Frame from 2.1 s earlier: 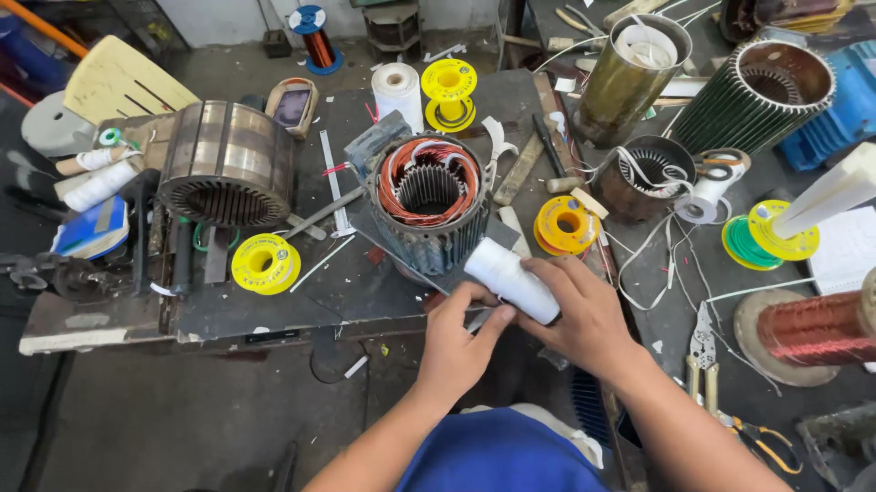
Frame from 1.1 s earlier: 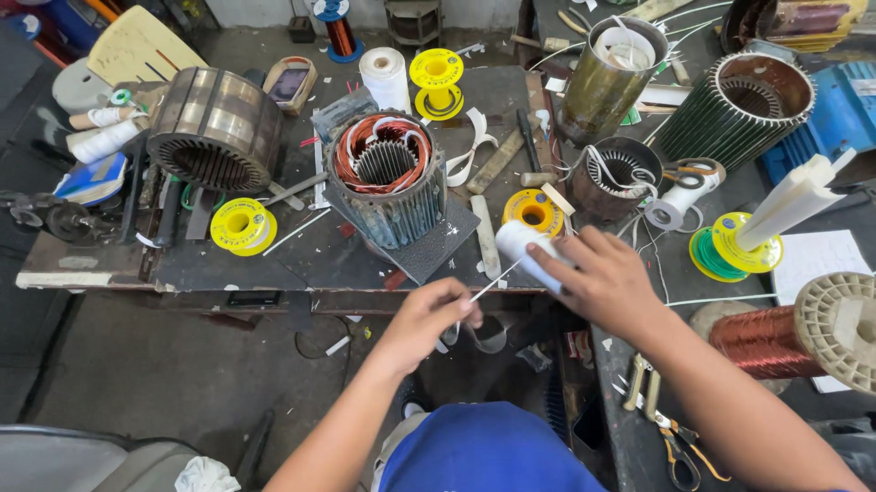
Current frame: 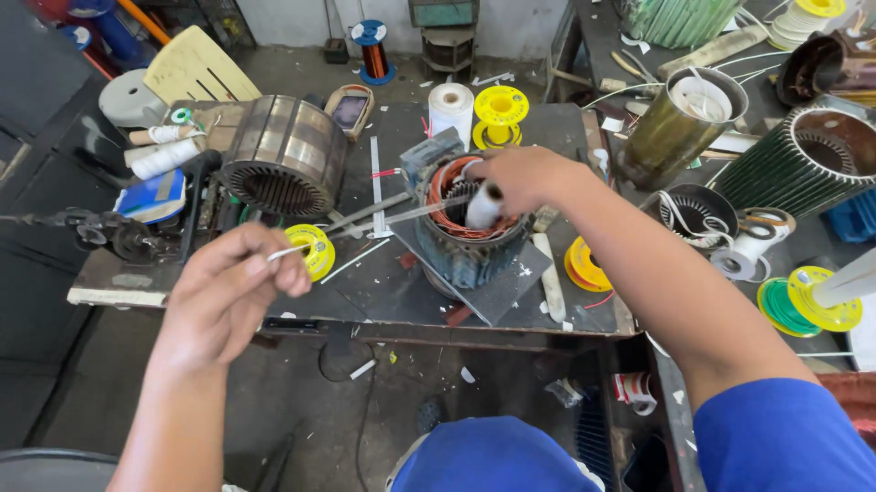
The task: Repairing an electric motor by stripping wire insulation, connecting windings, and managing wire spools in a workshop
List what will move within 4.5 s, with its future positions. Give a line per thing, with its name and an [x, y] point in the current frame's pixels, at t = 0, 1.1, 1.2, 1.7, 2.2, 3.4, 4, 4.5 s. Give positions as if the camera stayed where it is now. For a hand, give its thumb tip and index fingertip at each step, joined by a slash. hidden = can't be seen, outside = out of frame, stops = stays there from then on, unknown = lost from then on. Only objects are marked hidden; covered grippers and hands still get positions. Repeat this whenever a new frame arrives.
white cord spool: [485, 205] [464, 225] stops
length of white lacing cord: [383, 221] [458, 154] [489, 211] [463, 243] [445, 205] [460, 304] [476, 296] [469, 290]
left hand: [270, 264]/[284, 275] [342, 208]/[348, 221] [326, 228]/[335, 240] [448, 241]/[452, 253] [340, 235]/[348, 249] [439, 311]/[448, 310] [473, 305]/[471, 303] [473, 299]/[473, 297]
right hand: [503, 203]/[472, 175] [748, 63]/[737, 78] [706, 154]/[694, 156] [483, 246]/[480, 226] [563, 160]/[554, 170] [509, 282]/[507, 284] [480, 282]/[477, 283] [468, 286]/[472, 284]

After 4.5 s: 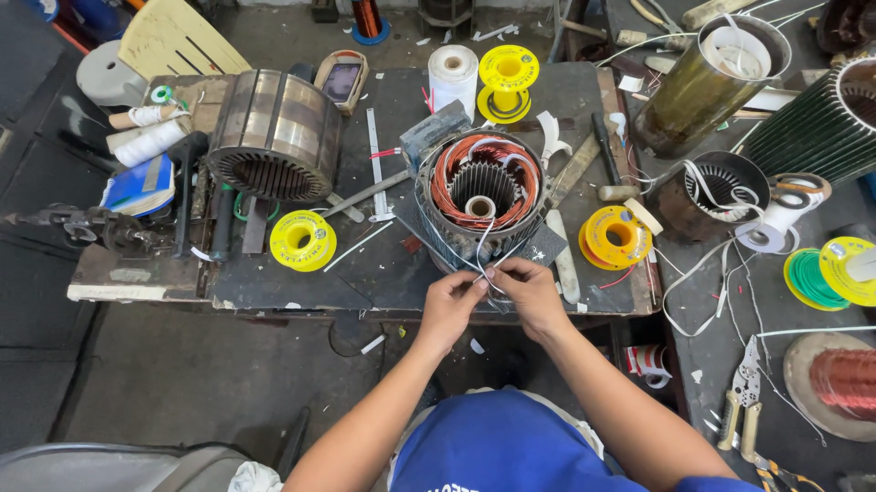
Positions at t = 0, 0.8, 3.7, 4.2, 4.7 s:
length of white lacing cord: [485, 273] [438, 279] [754, 366] [746, 413] [754, 452]
left hand: [488, 282]/[488, 280] [411, 273]/[410, 271] [540, 242]/[567, 257] [531, 260]/[555, 271] [497, 236]/[500, 240]
right hand: [484, 270]/[488, 267] [537, 267]/[541, 258] unknown

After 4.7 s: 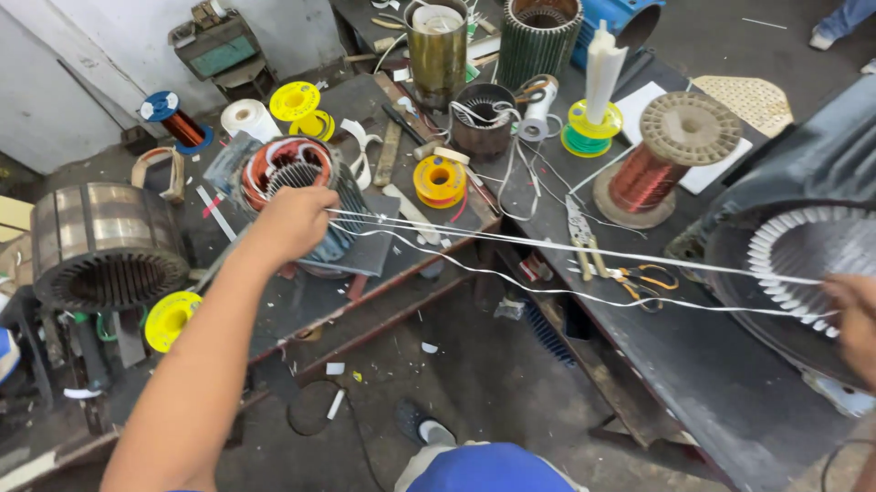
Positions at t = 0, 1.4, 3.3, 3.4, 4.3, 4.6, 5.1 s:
length of white lacing cord: [575, 260] outside [627, 385] [601, 377] [441, 353] [413, 406] [410, 363]
right hand: [837, 291]/[825, 283] [179, 325]/[185, 333] unknown

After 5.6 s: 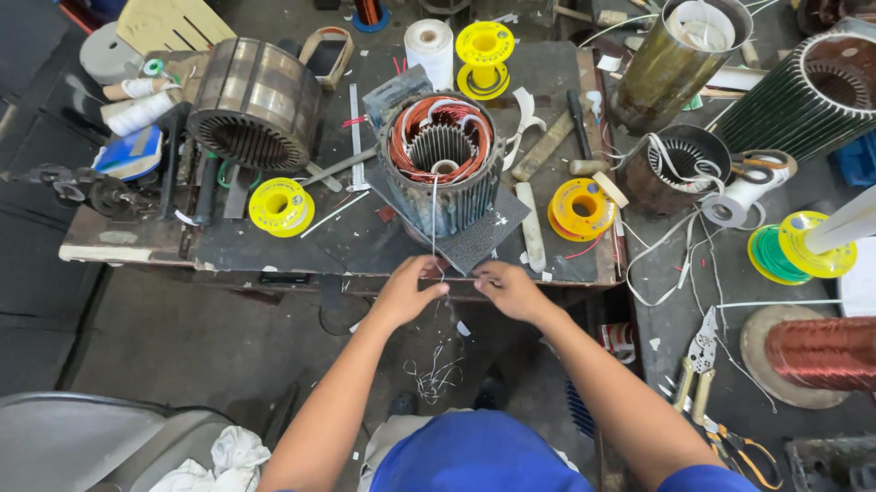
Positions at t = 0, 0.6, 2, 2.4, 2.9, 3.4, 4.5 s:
length of white lacing cord: [438, 358] [362, 377] hidden hidden hidden hidden hidden
left hand: [446, 288]/[436, 260] [371, 410]/[369, 405] unknown
right hand: [475, 284]/[473, 273] [386, 287]/[381, 289] [85, 291]/[88, 295] outside outside outside/[11, 74] outside

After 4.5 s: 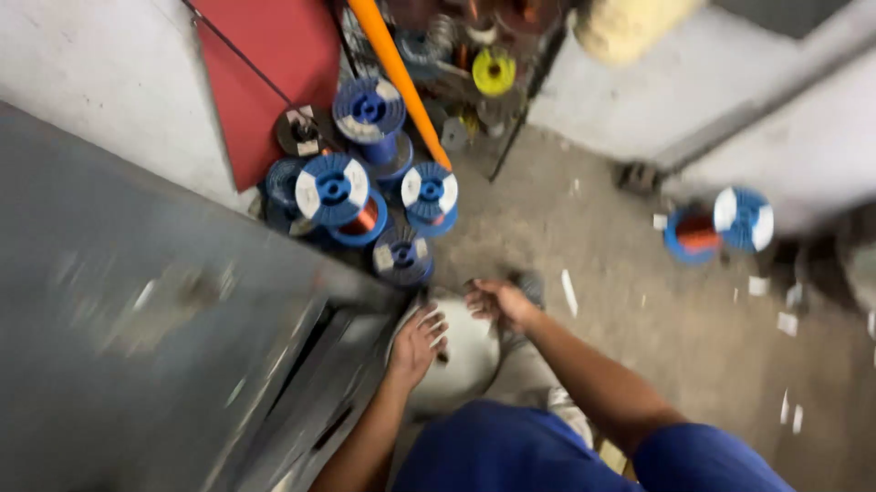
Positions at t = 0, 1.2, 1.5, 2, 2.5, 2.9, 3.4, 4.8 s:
blue spool of copper wire: [430, 198] [430, 198] [430, 198] [428, 193] [444, 199] [460, 192] [475, 131] [482, 246]
left hand: [422, 313]/[434, 307] [465, 245]/[458, 246] [477, 243]/[474, 245] [464, 256]/[459, 253] [461, 254]/[457, 251] [468, 252]/[465, 254] [502, 231]/[479, 218] [537, 140]/[527, 144]
right hand: [475, 281]/[467, 288] [510, 177]/[505, 181] [477, 181]/[473, 180] [460, 194]/[430, 191] [445, 189]/[430, 188] [464, 132]/[436, 127] [543, 40]/[503, 24] [537, 127]/[450, 109]

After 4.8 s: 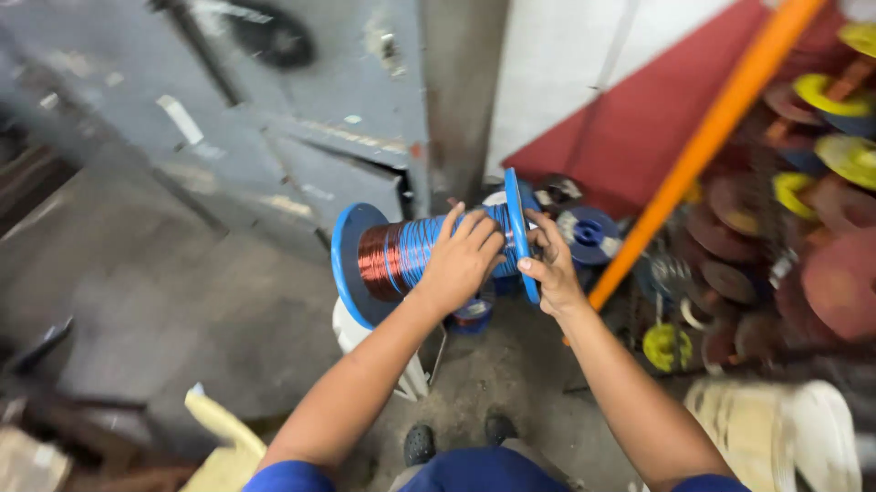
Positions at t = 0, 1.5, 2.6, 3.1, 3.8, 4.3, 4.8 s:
blue spool of copper wire: [435, 254] [64, 371] outside outside outside outside outside
left hand: [506, 257]/[497, 242] [118, 323]/[110, 315] outside outside outside outside outside
right hand: [520, 262]/[527, 210] [107, 283]/[111, 268] outside outside outside outside outside

